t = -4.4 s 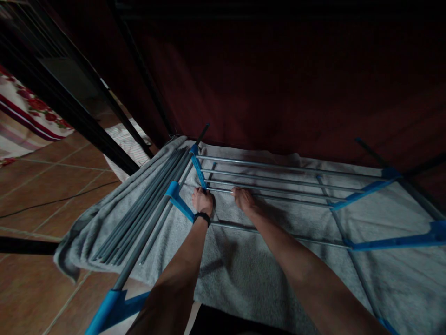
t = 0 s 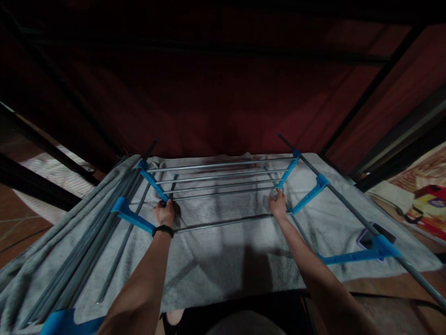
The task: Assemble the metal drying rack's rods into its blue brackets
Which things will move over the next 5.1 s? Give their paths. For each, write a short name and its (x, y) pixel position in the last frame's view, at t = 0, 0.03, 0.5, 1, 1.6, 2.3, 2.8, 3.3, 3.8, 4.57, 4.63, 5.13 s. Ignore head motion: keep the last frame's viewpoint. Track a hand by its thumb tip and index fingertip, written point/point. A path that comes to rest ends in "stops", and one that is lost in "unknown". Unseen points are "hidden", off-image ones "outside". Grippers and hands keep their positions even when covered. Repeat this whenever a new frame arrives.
right hand: (272, 199)/(276, 190) (271, 199)/(274, 189) (249, 175)/(240, 165) (198, 169)/(197, 165) (195, 170)/(195, 170) (192, 173)/(196, 170) (191, 171)/(196, 172) (190, 172)/(194, 169) stops

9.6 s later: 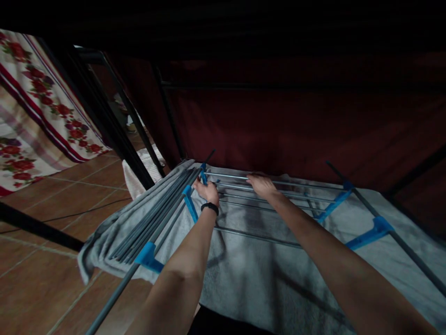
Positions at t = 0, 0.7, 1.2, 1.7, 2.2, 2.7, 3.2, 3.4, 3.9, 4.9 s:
left hand: (208, 182)/(199, 174) (205, 173)/(202, 168) (206, 175)/(203, 169) stops

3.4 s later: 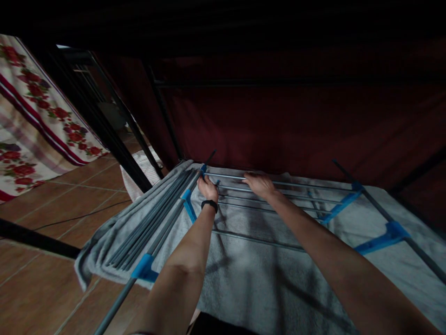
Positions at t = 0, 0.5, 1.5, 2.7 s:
right hand: (243, 182)/(245, 181) (243, 181)/(245, 181) (242, 180)/(242, 179) (264, 179)/(258, 168)

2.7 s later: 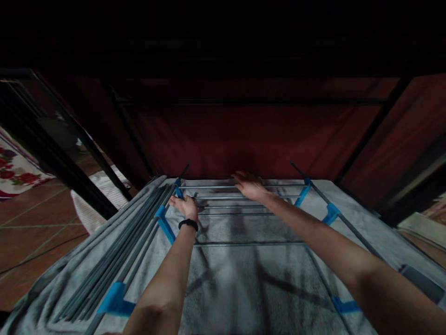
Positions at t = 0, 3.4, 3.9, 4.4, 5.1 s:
metal drying rack with blue brackets: (242, 213) (240, 205) stops
left hand: (186, 198)/(173, 193) (162, 212)/(161, 202) (250, 208)/(253, 206) (260, 214)/(266, 211) (272, 206)/(277, 204)
right hand: (236, 186)/(230, 177) (316, 200)/(317, 202) (268, 192)/(265, 197) (283, 220)/(281, 213) (285, 214)/(286, 210)

